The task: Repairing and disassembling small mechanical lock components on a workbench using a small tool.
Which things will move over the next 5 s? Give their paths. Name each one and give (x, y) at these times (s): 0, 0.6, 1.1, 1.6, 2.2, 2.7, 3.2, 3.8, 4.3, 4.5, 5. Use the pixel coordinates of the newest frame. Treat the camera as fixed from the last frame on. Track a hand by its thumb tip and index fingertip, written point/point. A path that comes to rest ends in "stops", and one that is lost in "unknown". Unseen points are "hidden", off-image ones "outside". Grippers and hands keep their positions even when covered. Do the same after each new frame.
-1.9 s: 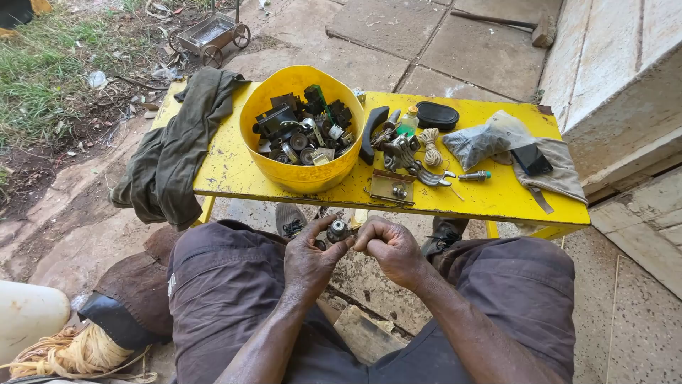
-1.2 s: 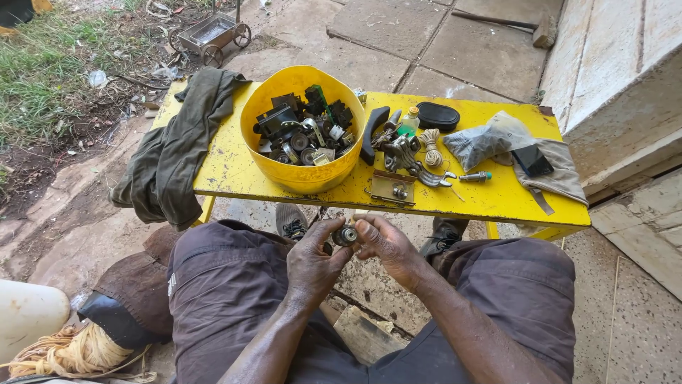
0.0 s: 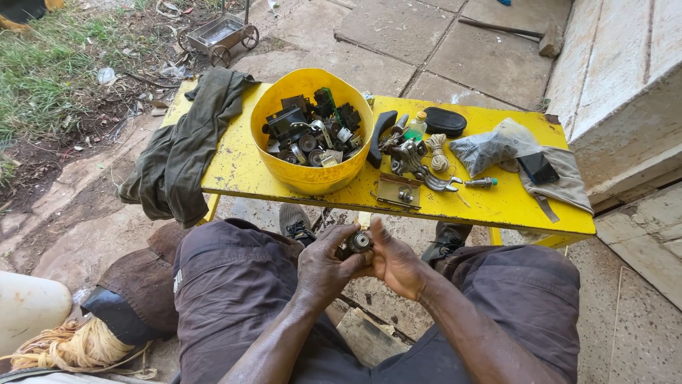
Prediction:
metal lock mechanism with round knob: (359, 242) (355, 247) (355, 245) (354, 239) (375, 226) (432, 191) (422, 193) stops
small dark oval metal plate: hidden hidden hidden hidden hidden (345, 238) (339, 259) (360, 250) (365, 253) (367, 246) (361, 237)
left hand: (368, 254)/(360, 228) (367, 254)/(363, 230) (369, 252)/(361, 229) (368, 255)/(356, 226) (363, 235)/(354, 225) (347, 232)/(354, 240) (337, 249)/(342, 228) (354, 252)/(352, 221) (358, 245)/(360, 226) (355, 245)/(368, 232) (347, 243)/(358, 234)
right hand: (377, 214)/(342, 238) (361, 226)/(342, 240) (363, 229)/(347, 242) (356, 239)/(351, 238) (376, 225)/(373, 222) (422, 202)/(433, 190) (434, 202)/(437, 188) (365, 257)/(367, 246) (371, 249)/(366, 239) (376, 232)/(369, 226) (377, 231)/(368, 227)

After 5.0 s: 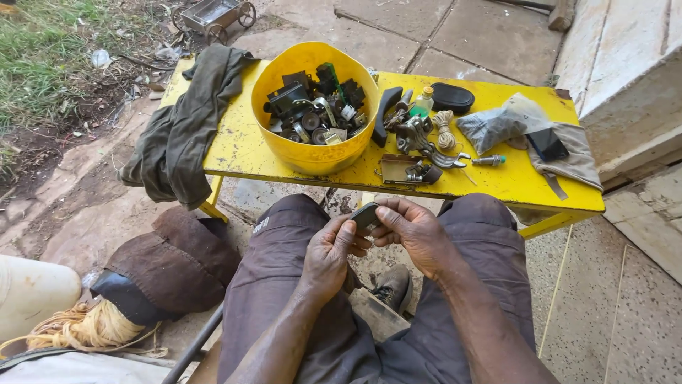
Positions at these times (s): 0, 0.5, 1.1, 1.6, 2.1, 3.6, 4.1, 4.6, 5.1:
small dark oval metal plate: (364, 217) (371, 229) (374, 228) (376, 230) (377, 230) (379, 231) (381, 222) (386, 227) (383, 233)
left hand: (350, 222)/(362, 213) (364, 236)/(366, 223) (355, 220)/(367, 212) (357, 223)/(367, 214) (358, 222)/(369, 214) (360, 224)/(368, 211) (374, 233)/(374, 214) (380, 232)/(381, 223) (369, 233)/(378, 231)
right hand: (381, 210)/(372, 206) (382, 225)/(375, 216) (387, 233)/(380, 214) (388, 236)/(382, 216) (389, 240)/(383, 216) (388, 244)/(385, 217) (388, 233)/(387, 216) (393, 226)/(391, 220) (389, 229)/(388, 223)

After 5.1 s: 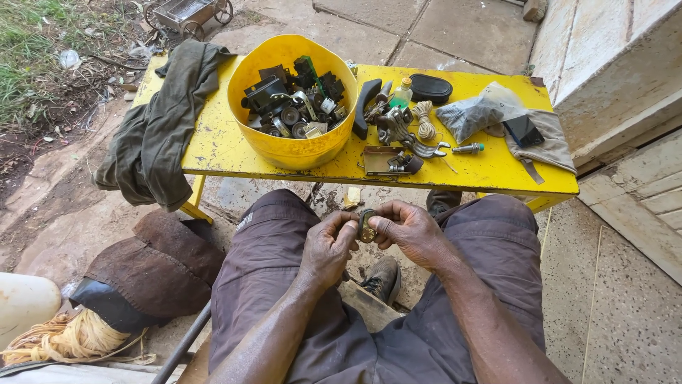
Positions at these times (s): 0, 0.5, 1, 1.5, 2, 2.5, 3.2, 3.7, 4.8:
left hand: (353, 225)/(362, 223) (354, 221)/(362, 224) (354, 220)/(362, 210) (353, 222)/(360, 218) (353, 222)/(350, 216) (373, 239)/(371, 218) (374, 238)/(371, 218) (374, 241)/(372, 226) (362, 226)/(360, 216)
right hand: (372, 221)/(371, 215) (368, 219)/(364, 215) (359, 233)/(360, 215) (373, 223)/(365, 212) (374, 223)/(364, 209) (379, 214)/(372, 199) (378, 215)/(370, 198) (379, 218)/(370, 203) (373, 225)/(372, 200)

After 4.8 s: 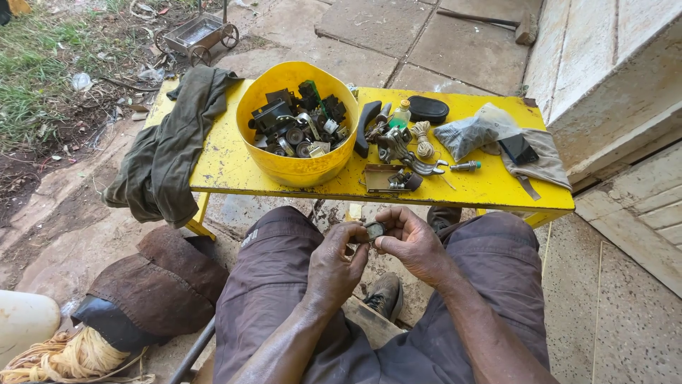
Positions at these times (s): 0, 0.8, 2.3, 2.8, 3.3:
small dark oval metal plate: (371, 231) (368, 228) hidden (565, 173) outside
left hand: (366, 242)/(364, 232) (361, 237)/(349, 211) unknown

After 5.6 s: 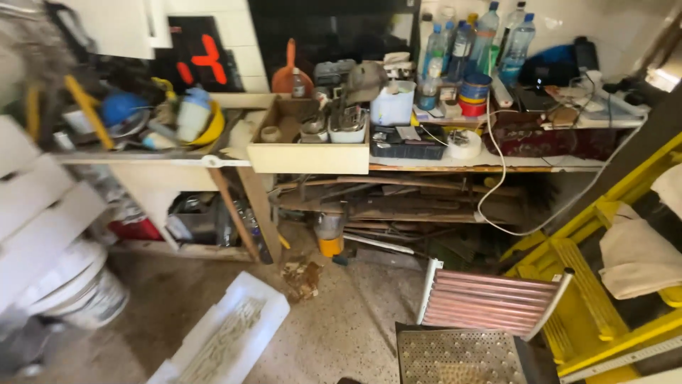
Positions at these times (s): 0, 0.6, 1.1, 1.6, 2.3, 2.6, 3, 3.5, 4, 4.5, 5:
small dark oval metal plate: hidden hidden (353, 176) (374, 147) (383, 145) (384, 145) (380, 135) (379, 133) (380, 138) (384, 138) (387, 139)
small clear plastic packet: (408, 133) (408, 133) (408, 133) (406, 118) (429, 88) (425, 64) stops

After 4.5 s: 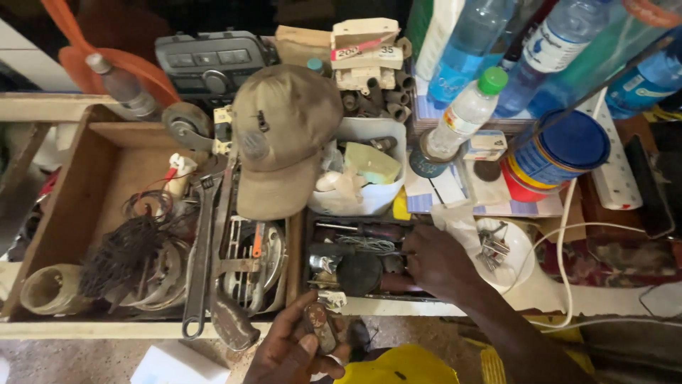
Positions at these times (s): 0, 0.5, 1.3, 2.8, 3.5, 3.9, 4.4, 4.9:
small dark oval metal plate: (321, 326) (329, 322) (326, 323) hidden hidden outside hidden hidden
long black-handled screwdriver: hidden hidden (521, 208) outside outside outside hidden hidden
left hand: (311, 336)/(312, 295) (318, 331)/(320, 291) (318, 327)/(321, 293) outside unknown
right hand: (409, 259)/(409, 261) (420, 257)/(404, 245) (435, 229)/(427, 226) outside outside outside unknown

